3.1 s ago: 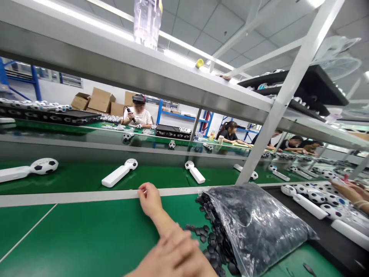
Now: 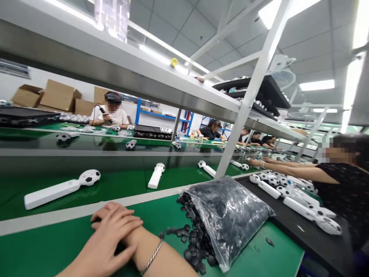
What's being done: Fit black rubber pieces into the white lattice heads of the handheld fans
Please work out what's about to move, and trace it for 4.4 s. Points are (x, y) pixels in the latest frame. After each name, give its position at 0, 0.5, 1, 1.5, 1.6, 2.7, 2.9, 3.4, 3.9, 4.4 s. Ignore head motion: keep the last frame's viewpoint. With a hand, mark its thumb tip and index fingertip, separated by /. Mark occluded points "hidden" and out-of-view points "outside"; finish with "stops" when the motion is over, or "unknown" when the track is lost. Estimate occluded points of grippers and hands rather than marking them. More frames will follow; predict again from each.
left hand: (138, 245)/(144, 224) (139, 247)/(146, 229) (133, 238)/(135, 235) (152, 266)/(145, 253) (153, 267)/(144, 261) (147, 251)/(152, 244) (148, 251)/(154, 239) (148, 251)/(156, 237) (146, 244)/(145, 219) (151, 255)/(155, 230)

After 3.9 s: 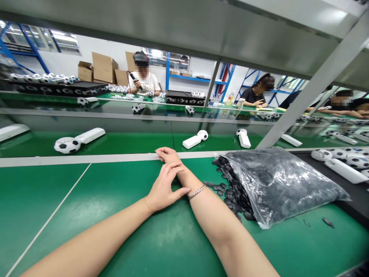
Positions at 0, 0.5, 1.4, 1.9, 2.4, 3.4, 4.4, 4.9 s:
white soccer-ball handheld fan: (10, 133) (10, 133) (10, 133) hidden hidden (165, 195) (167, 192) (167, 190)
left hand: (188, 188)/(185, 170) (191, 196)/(194, 180) (10, 141)/outside unknown
right hand: (155, 151)/(155, 152) (155, 152)/(156, 152) (151, 156)/(151, 159) (147, 163)/(145, 164) (185, 172)/(184, 169) (196, 180)/(194, 181) stops

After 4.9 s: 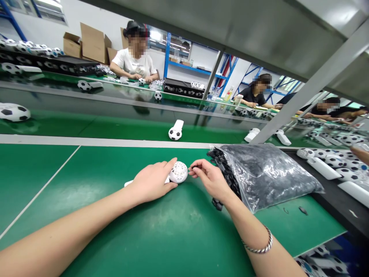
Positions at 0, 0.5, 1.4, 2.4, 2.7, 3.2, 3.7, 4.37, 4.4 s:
white soccer-ball handheld fan: (163, 177) (166, 175) (155, 172) (162, 165) (163, 165) (164, 164) (164, 162) (175, 166) (175, 166)
black pentagon rubber piece: (191, 169) (180, 181) (171, 178) (169, 175) (169, 176) (169, 176) (167, 172) hidden hidden
black pentagon rubber piece: hidden hidden hidden hidden (187, 178) (179, 180) (177, 177) (167, 180) (167, 180)
black pentagon rubber piece: hidden hidden hidden hidden hidden hidden (211, 173) (190, 174) (189, 175)
left hand: (177, 183)/(177, 159) (180, 183)/(180, 160) (165, 176)/(177, 163) (163, 177)/(180, 162) (178, 189)/(181, 162) (181, 183)/(180, 164) (179, 182)/(179, 162) (170, 186)/(185, 170) (170, 187)/(185, 170)
right hand: (195, 168)/(191, 168) (184, 181)/(183, 181) (208, 164)/(209, 163) (200, 171)/(195, 172) (190, 178)/(187, 178) (180, 181)/(186, 168) (210, 176)/(212, 173) (193, 175)/(189, 172) (192, 176)/(189, 174)

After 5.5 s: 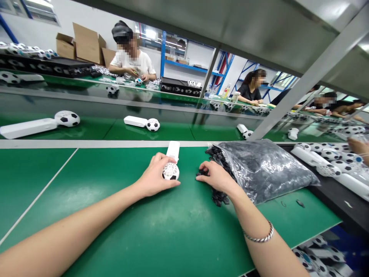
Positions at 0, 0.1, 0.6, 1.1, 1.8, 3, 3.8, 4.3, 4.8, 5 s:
white soccer-ball handheld fan: (172, 162) (171, 160) (179, 165) (179, 169) (180, 169) (181, 169) (171, 161) (174, 160) stops
black pentagon rubber piece: (174, 178) (167, 174) (166, 178) hidden hidden hidden hidden hidden hidden hidden
black pentagon rubber piece: (198, 175) (198, 174) (201, 162) (183, 170) (181, 175) (174, 181) hidden hidden hidden hidden
left hand: (178, 183)/(176, 162) (172, 179)/(174, 161) (176, 183)/(178, 166) (170, 184)/(178, 167) (170, 184)/(176, 167) (174, 185)/(177, 168) (158, 151)/(164, 158) (158, 151)/(161, 151) (162, 160)/(160, 156) (162, 160)/(162, 156)
right hand: (198, 177)/(199, 171) (201, 176)/(200, 173) (200, 164)/(201, 161) (187, 172)/(184, 171) (183, 178)/(179, 171) (175, 181)/(180, 182) (186, 171)/(191, 153) (183, 175)/(188, 157) (182, 180)/(182, 167) (183, 179)/(184, 167)

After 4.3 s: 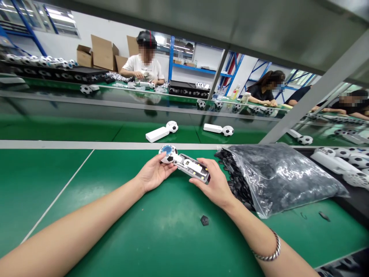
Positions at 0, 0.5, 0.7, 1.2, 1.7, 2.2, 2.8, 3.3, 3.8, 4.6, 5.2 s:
white soccer-ball handheld fan: hidden hidden (182, 170) hidden hidden hidden hidden (148, 125) (141, 115) stops
left hand: (167, 154)/(171, 154) (171, 162)/(169, 159) (172, 162)/(172, 159) (173, 164)/(173, 156) (174, 165)/(175, 154) (184, 181)/(175, 149) (178, 167)/(166, 144) (163, 150)/(166, 141) (155, 146)/(155, 137) stops
right hand: (193, 179)/(197, 160) (192, 184)/(192, 170) (192, 183)/(193, 171) (194, 180)/(196, 169) (194, 179)/(197, 169) (191, 181)/(196, 169) (186, 197)/(184, 175) (187, 196)/(182, 187) (201, 226)/(198, 215) (194, 201)/(194, 199) (194, 200)/(194, 198)

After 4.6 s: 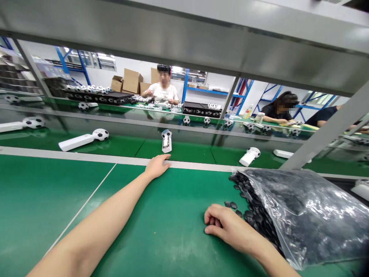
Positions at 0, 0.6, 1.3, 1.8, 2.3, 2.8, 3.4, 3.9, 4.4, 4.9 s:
black pentagon rubber piece: hidden hidden hidden hidden (210, 199) (206, 202) (211, 195) (214, 197) (218, 200) (222, 203)
left hand: (169, 163)/(171, 155) (169, 163)/(171, 156) (170, 163)/(169, 157) (164, 157)/(160, 160) (200, 188)/(189, 197) (203, 201)/(194, 209) (207, 196)/(194, 207) (212, 196)/(195, 208) (222, 208)/(201, 223) (223, 213)/(214, 209)
right hand: (208, 230)/(208, 227) (208, 229)/(208, 226) (208, 228)/(208, 226) (205, 226)/(205, 227) (212, 198)/(209, 196) (209, 201)/(206, 200) (214, 196)/(211, 193) (215, 201)/(210, 201) (228, 207)/(220, 207) (226, 204)/(228, 212)

